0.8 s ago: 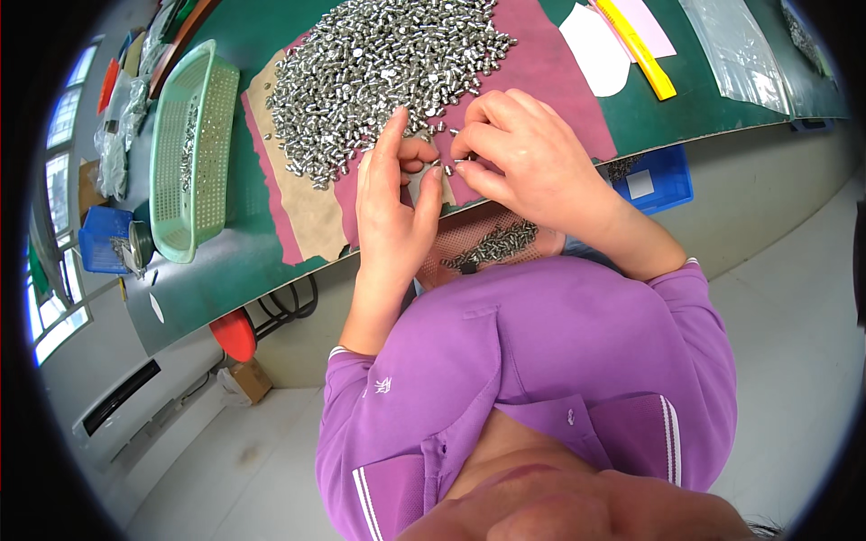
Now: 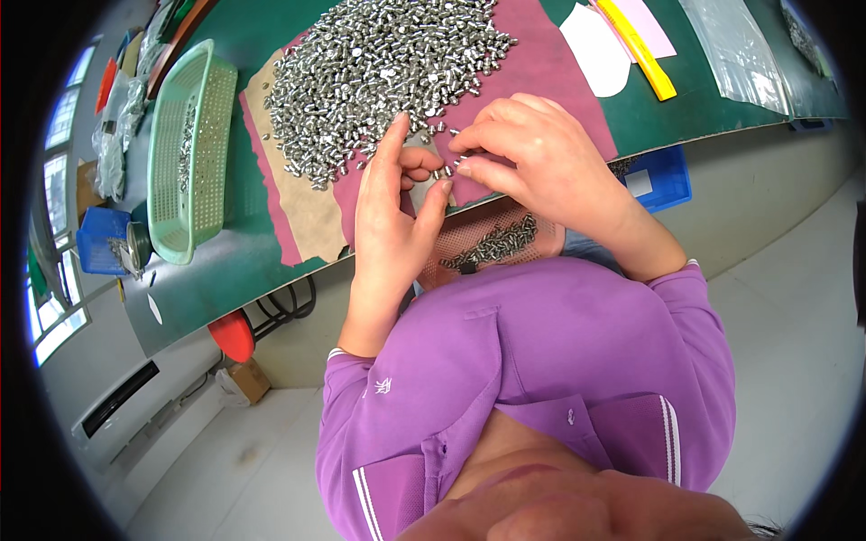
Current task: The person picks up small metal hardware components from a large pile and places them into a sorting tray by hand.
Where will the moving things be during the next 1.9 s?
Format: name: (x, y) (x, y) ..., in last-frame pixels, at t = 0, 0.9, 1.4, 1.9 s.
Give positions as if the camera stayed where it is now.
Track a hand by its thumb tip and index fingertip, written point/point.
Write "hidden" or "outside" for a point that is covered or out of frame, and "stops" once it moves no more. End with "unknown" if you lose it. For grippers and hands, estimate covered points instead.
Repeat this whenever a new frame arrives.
right hand: (470, 167)/(469, 150) (484, 177)/(481, 152) (487, 170)/(476, 155) (484, 167)/(479, 144)

